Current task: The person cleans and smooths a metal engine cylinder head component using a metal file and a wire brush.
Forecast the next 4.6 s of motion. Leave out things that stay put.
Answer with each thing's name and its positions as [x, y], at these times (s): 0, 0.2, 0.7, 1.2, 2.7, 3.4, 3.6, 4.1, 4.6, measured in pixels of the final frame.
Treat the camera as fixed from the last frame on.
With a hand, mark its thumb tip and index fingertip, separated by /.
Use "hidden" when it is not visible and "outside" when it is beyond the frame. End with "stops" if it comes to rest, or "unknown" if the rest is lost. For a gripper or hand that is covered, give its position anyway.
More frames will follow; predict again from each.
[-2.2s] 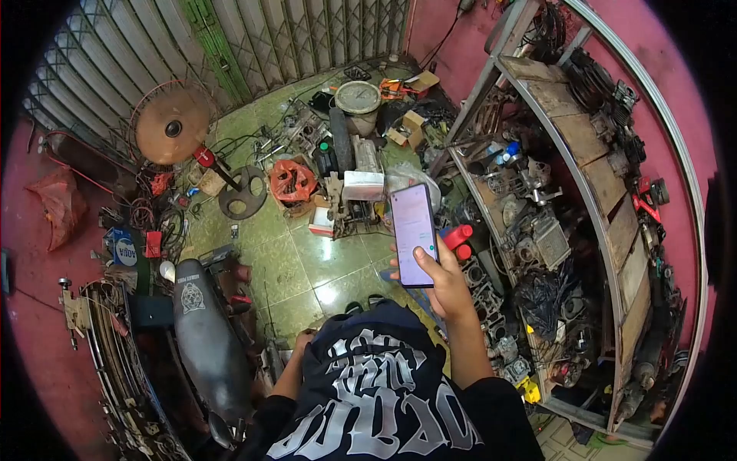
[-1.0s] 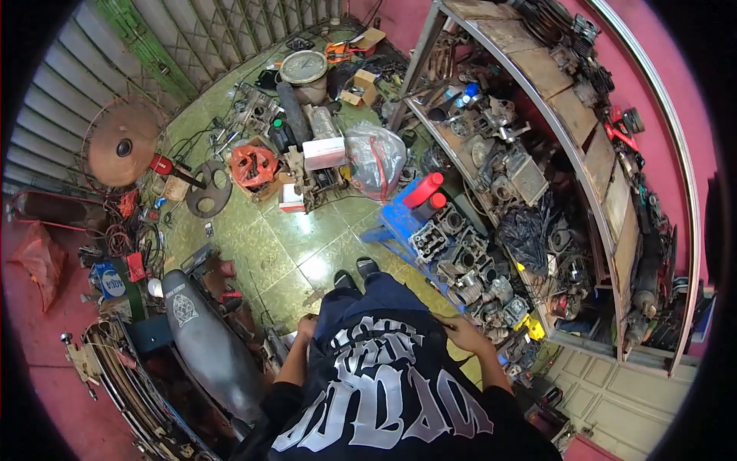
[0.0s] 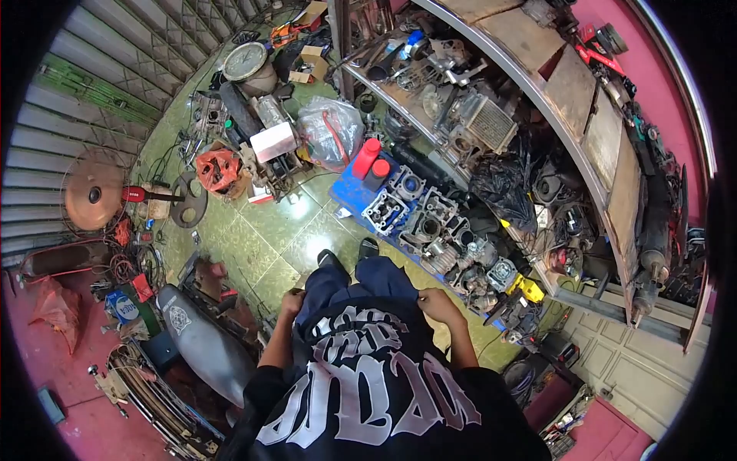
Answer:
metal engine cylinder head: [385, 211] [385, 211] [385, 211] [385, 211] [386, 211] [373, 220] [369, 223] [387, 221] [482, 179]
left hand: [305, 290]/[304, 291] [307, 284]/[305, 286] [313, 273]/[310, 271] [356, 246]/[351, 228] [386, 224]/[371, 210] [375, 233]/[359, 219] [369, 236]/[354, 222] [382, 238]/[373, 212] [471, 196]/[474, 162]
right hand: [415, 302]/[418, 299] [431, 292]/[433, 295] [445, 297]/[449, 291] [406, 246]/[412, 232] [395, 212]/[395, 211] [383, 225]/[382, 217] [380, 231]/[378, 221] [402, 237]/[402, 224] [499, 206]/[504, 192]

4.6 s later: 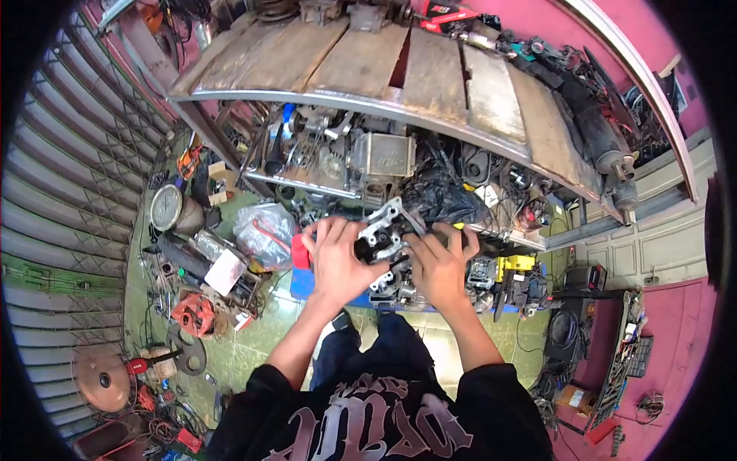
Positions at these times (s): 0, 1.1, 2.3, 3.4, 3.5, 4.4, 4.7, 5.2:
metal engine cylinder head: [386, 235] [471, 98] [446, 83] stops
left hand: [380, 261]/[364, 231] [468, 94]/[457, 70] [425, 181]/[431, 158] [414, 325]/[417, 316] [431, 331]/[434, 322] [498, 314]/[502, 306] [498, 311]/[501, 306] [509, 309]/[516, 303]
right hand: [413, 252]/[409, 237] [493, 93]/[495, 85] [498, 220]/[499, 206] [490, 357]/[491, 352] [494, 350]/[496, 345] [493, 318]/[495, 316] [493, 317]/[495, 316] [509, 322]/[515, 311]

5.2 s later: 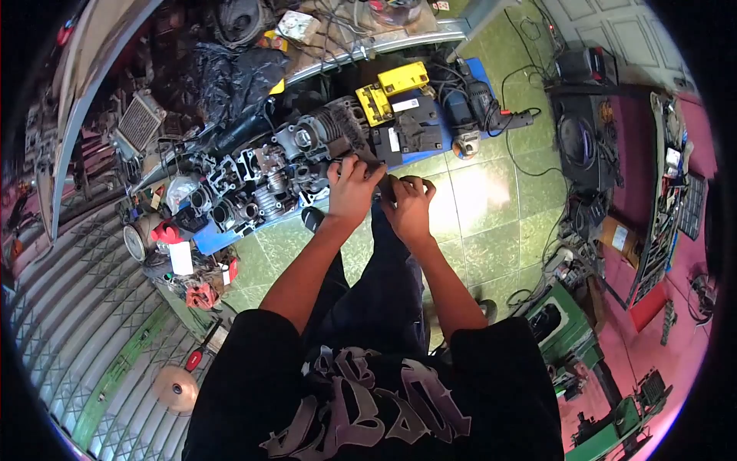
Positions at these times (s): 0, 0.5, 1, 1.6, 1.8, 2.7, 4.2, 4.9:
metal engine cylinder head: [42, 138] [42, 138] [42, 138] [42, 138] [42, 138] [42, 138] [39, 132] [58, 107]
wire brush: [362, 150] [236, 205] [143, 277] [110, 288] [102, 274] [87, 230] hidden hidden
left hand: [371, 182]/[382, 166] [257, 251]/[263, 231] [170, 309]/[160, 299] [135, 313]/[123, 303] [128, 300]/[118, 288] [105, 254]/[91, 238] unknown
right hand: [386, 201]/[391, 179] [286, 254]/[287, 227] [191, 312]/[179, 294] [143, 320]/[126, 313] [135, 308]/[117, 299] [101, 254]/[92, 243] unknown

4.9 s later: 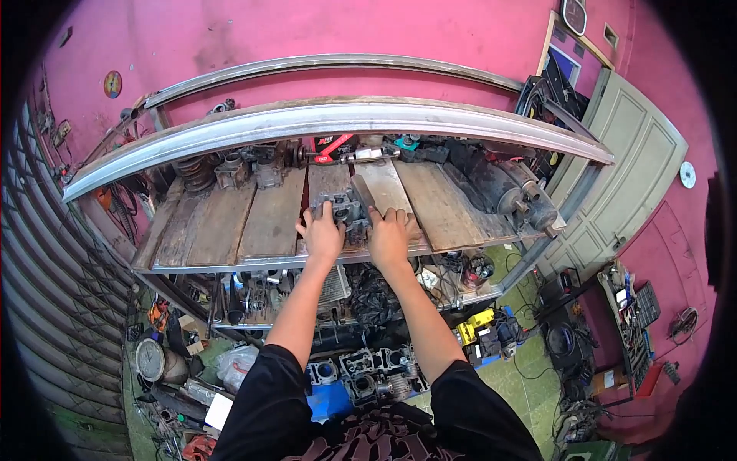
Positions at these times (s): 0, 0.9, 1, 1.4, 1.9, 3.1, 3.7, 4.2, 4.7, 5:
wire brush: [367, 203] [370, 207] [375, 217] [368, 196] [371, 206] [374, 223] [390, 227] [388, 225] [385, 215] [386, 228]
left hand: [341, 226]/[329, 207] [339, 226]/[327, 204] [339, 226]/[325, 202] [338, 225]/[327, 203] [338, 226]/[325, 204] [334, 224]/[329, 202] [324, 221]/[335, 201] [357, 211]/[339, 199] [351, 215]/[342, 199] [347, 223]/[341, 201]
right hand: [379, 226]/[374, 208] [383, 236]/[377, 215] [389, 248]/[383, 226] [380, 221]/[374, 198] [381, 232]/[377, 211] [382, 261]/[383, 236] [397, 264]/[397, 237] [398, 264]/[396, 234] [399, 245]/[394, 222] [390, 270]/[391, 243]

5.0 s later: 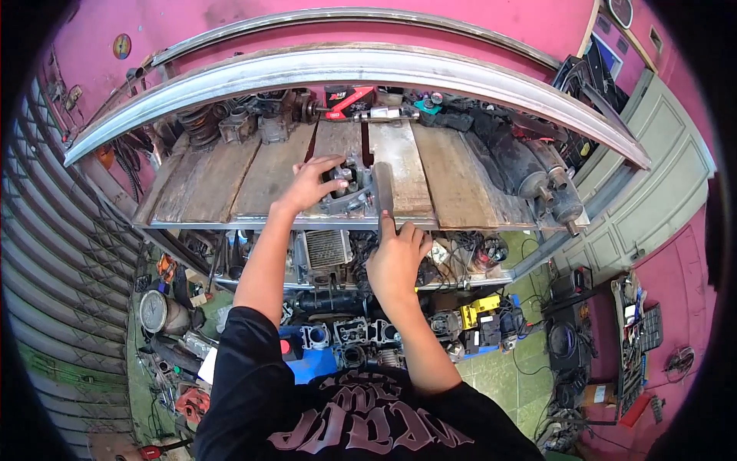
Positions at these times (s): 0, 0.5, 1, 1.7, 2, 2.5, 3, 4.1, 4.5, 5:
wire brush: [385, 196] [378, 190] [381, 168] [374, 172] [378, 183] [369, 179] [370, 165] [369, 158] [371, 185] [370, 184]
left hand: [345, 186]/[342, 162] [362, 180]/[344, 167] [346, 164]/[340, 164] [339, 171]/[334, 165] stops
right hand: [385, 244]/[388, 214] [378, 237]/[383, 204] [383, 201]/[389, 177] [378, 205]/[381, 181] [382, 225]/[383, 197] [372, 222]/[372, 197] [376, 197]/[377, 174] [377, 190]/[378, 167] [376, 230]/[377, 200] [375, 224]/[376, 200]

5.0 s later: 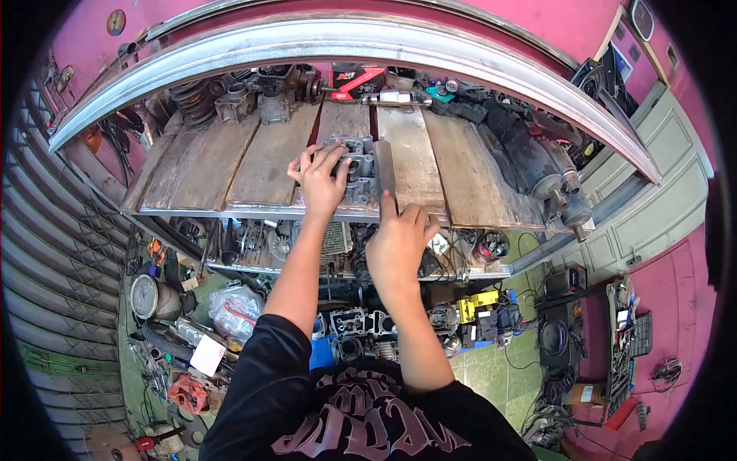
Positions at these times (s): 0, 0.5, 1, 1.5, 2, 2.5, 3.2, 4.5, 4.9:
wire brush: [386, 176] [386, 163] [421, 209] [412, 215] [414, 212] [393, 164] [392, 155] [390, 161] [392, 192]
left hand: [348, 160]/[345, 151] [350, 161]/[346, 151] [359, 151]/[345, 143] [368, 165]/[352, 144] [348, 173]/[370, 150] [353, 154]/[353, 141] stops
right hand: [389, 222]/[391, 195] [390, 204]/[392, 176] [419, 257]/[435, 222] [411, 265]/[426, 230] [414, 265]/[427, 227] [380, 209]/[398, 176] [385, 196]/[401, 163] [381, 203]/[397, 169] [383, 241]/[399, 205]

